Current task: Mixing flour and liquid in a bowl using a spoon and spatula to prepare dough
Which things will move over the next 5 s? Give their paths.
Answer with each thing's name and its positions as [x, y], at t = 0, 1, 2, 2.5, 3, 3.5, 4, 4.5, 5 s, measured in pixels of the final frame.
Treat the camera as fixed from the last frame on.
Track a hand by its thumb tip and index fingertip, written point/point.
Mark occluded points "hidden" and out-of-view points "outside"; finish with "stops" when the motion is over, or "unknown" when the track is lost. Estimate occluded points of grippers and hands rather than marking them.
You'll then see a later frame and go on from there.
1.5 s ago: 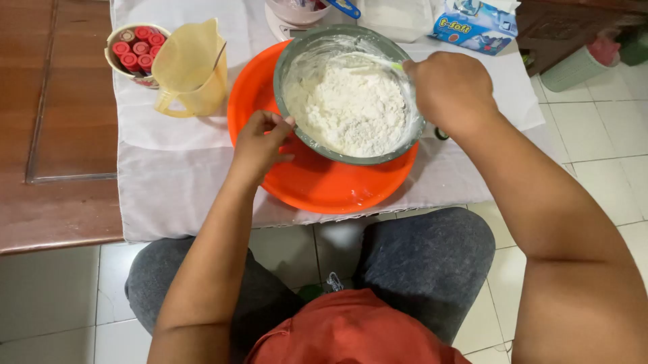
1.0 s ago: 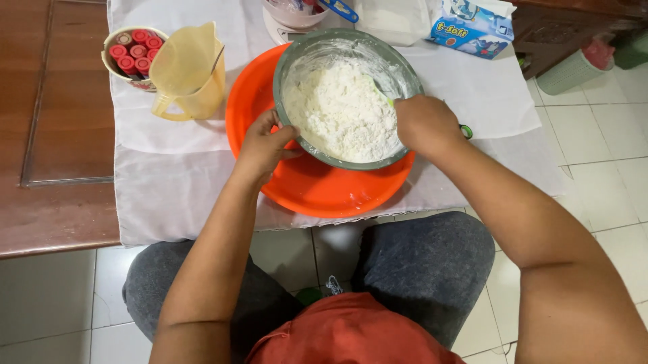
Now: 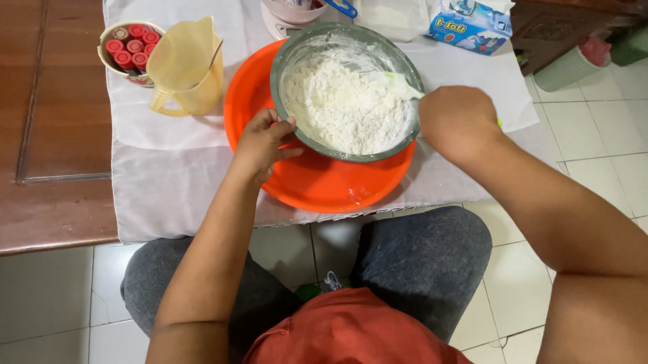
green-handled spatula: [430, 100] [385, 112] [430, 73] stops
yellow plastic jug: [187, 69] [187, 69] [189, 52] [237, 33] [347, 83] [337, 77] [311, 58] [303, 53] [316, 67]
metal spoon: [214, 57] [214, 57] [214, 57] [214, 57] [364, 101] [376, 94] [441, 78] [451, 91] [350, 87]
left hand: [292, 121]/[286, 126] [293, 123]/[285, 127] [165, 77]/[171, 89] [196, 66]/[208, 80] [319, 110]/[314, 126] [314, 106]/[305, 122] [283, 89]/[279, 112] [275, 85]/[269, 107] [294, 97]/[286, 113]
right hand: [441, 112]/[439, 119] [409, 118]/[394, 116] [375, 88]/[381, 83] [347, 126]/[367, 67] [398, 96]/[389, 96] [434, 74]/[418, 87] [515, 65]/[491, 77] [509, 92]/[488, 88] [382, 65]/[371, 70]

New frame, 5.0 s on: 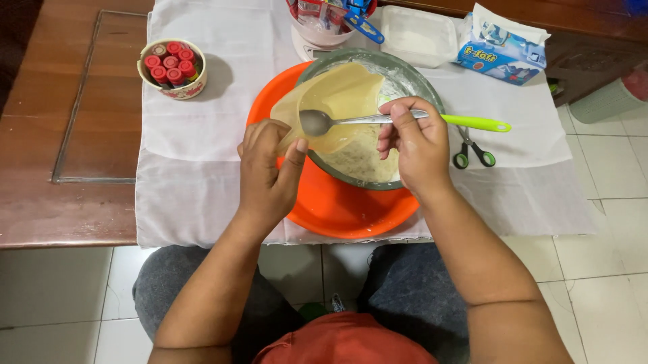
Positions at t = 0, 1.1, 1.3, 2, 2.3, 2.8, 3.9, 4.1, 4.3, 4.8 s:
green-handled spatula: [446, 118] [446, 118] [446, 118] [446, 118] [446, 118] [446, 118] [447, 118] [437, 120] [403, 118] [417, 143]
yellow plastic jug: [328, 106] [298, 93] [311, 105] [260, 80] [237, 77] [239, 77] [206, 93] stops
metal spoon: [364, 119] [386, 98] [348, 108] [395, 82] [376, 97] [270, 76] [225, 94] stops
left hand: [304, 136]/[296, 149] [270, 120]/[263, 140] [292, 129]/[282, 146] [234, 114]/[232, 119] [208, 108]/[214, 111] [205, 106]/[213, 109] [201, 108]/[191, 97] [297, 140]/[279, 116] [305, 145]/[291, 121] [294, 127]/[295, 120]
right hand: [396, 104]/[385, 108] [440, 100]/[423, 95] [378, 96]/[365, 101] [447, 73]/[433, 76] [394, 109]/[390, 103] [289, 71]/[277, 65] [482, 129]/[478, 131] [453, 129]/[453, 139] [420, 127]/[408, 117] [457, 153]/[431, 146]

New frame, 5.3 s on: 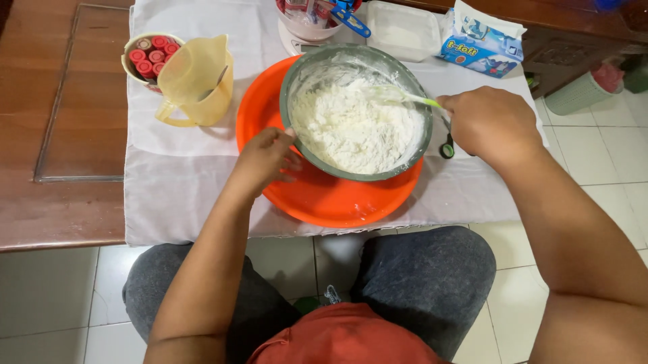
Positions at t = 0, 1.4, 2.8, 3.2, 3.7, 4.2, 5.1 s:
green-handled spatula: [431, 102] [386, 122] [382, 130] [384, 143] [418, 125] [396, 125] [420, 127]
left hand: [291, 131]/[295, 144] [291, 128]/[288, 137] [296, 131]/[292, 137] [292, 127]/[289, 133] [294, 128]/[291, 136] [294, 129]/[288, 133] [298, 142]/[291, 135]
right hand: [473, 119]/[442, 102] [403, 134]/[392, 126] [407, 142]/[392, 131] [408, 157]/[395, 146] [429, 133]/[439, 142] [425, 140]/[407, 130] [442, 140]/[433, 141]

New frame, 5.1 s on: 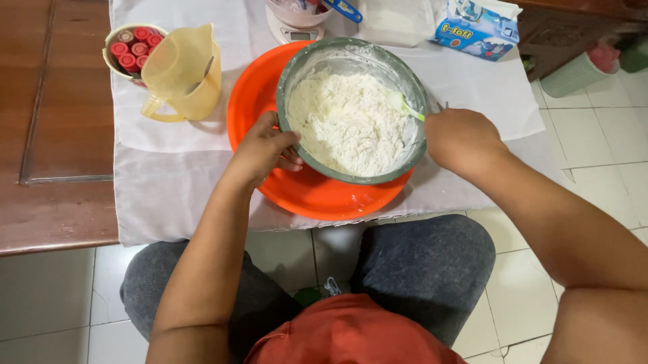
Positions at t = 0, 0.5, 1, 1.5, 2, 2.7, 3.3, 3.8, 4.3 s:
green-handled spatula: [420, 116] [403, 121] [394, 115] [406, 115] [389, 142] [413, 112] [388, 143] [415, 79] [383, 113]
left hand: [296, 134]/[289, 128] [297, 133]/[289, 127] [303, 153]/[297, 156] [296, 129]/[291, 130] [284, 115]/[282, 115] [304, 131]/[294, 133] [284, 118]/[283, 122] [293, 127]/[292, 136] [299, 140]/[290, 136]
right hand: [443, 130]/[432, 132] [428, 138]/[415, 131] [418, 126]/[398, 115] [422, 131]/[412, 126] [418, 168]/[402, 147] [431, 124]/[427, 128] [408, 154]/[406, 150] [441, 91]/[432, 80] [405, 124]/[400, 125]

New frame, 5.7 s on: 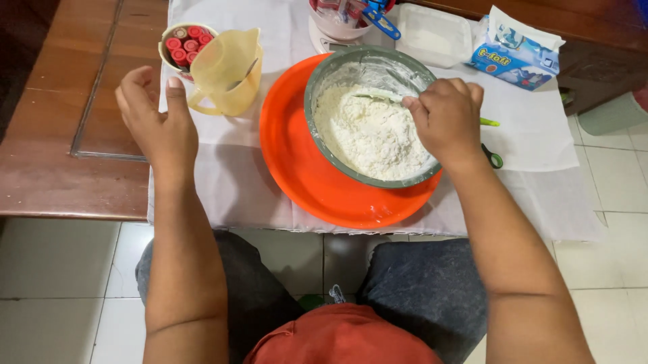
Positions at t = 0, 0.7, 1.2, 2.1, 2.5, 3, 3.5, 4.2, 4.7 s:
yellow plastic jug: [227, 73] [251, 52] [347, 97] [339, 95] [339, 89] [351, 105] [332, 90] [336, 92] [337, 94]
metal spoon: [244, 75] [244, 75] [381, 106] [450, 123] [466, 150] [387, 118] [418, 116] [408, 105] [373, 104]
left hand: [173, 81]/[153, 70] [219, 75]/[228, 91] [323, 124]/[311, 139] [320, 121]/[307, 128] [313, 113]/[300, 129] [333, 131]/[318, 142] [309, 116]/[298, 127] [310, 114]/[299, 129] [319, 117]/[304, 131]
right hand: [406, 98]/[418, 110] [339, 157]/[353, 112] [399, 116]/[392, 107] [497, 132]/[479, 133] [470, 162]/[460, 157] [407, 123]/[398, 118] [464, 116]/[449, 113] [446, 115]/[431, 105] [415, 101]/[400, 98]

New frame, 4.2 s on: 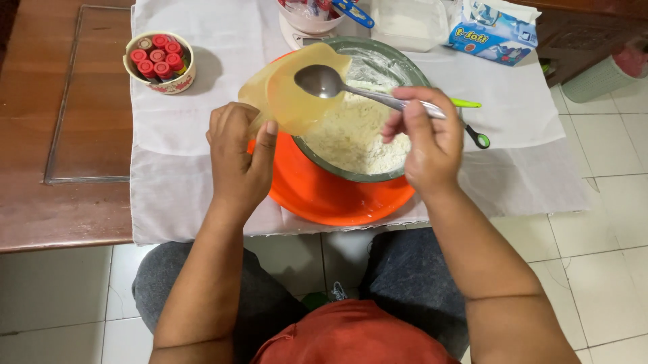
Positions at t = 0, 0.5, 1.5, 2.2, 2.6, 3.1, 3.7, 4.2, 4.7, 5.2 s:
green-handled spatula: [459, 102] [459, 102] [459, 102] [459, 102] [405, 98] [372, 116] [388, 148] [410, 133] [405, 134] [408, 100]
yellow plastic jug: [297, 90] [298, 92] [218, 64] [199, 65] [198, 70] [197, 76] stops
metal spoon: [371, 95] [342, 97] [354, 61] [219, 70] stops
left hand: [272, 115]/[264, 132] [281, 118]/[269, 134] [191, 94]/[190, 101] [173, 96]/[183, 99] [182, 96]/[172, 101] [279, 140]/[290, 123] [276, 119]/[278, 122] [291, 130]/[298, 141] [278, 117]/[283, 123] [295, 134]/[294, 138]
right hand: [412, 101]/[398, 92] [384, 88]/[369, 87] [386, 69]/[379, 61] [396, 73]/[404, 39] [424, 102]/[425, 102] [387, 116]/[383, 117] [423, 162]/[401, 150] [435, 147]/[424, 144] [451, 148]/[427, 138] [441, 108]/[423, 100]

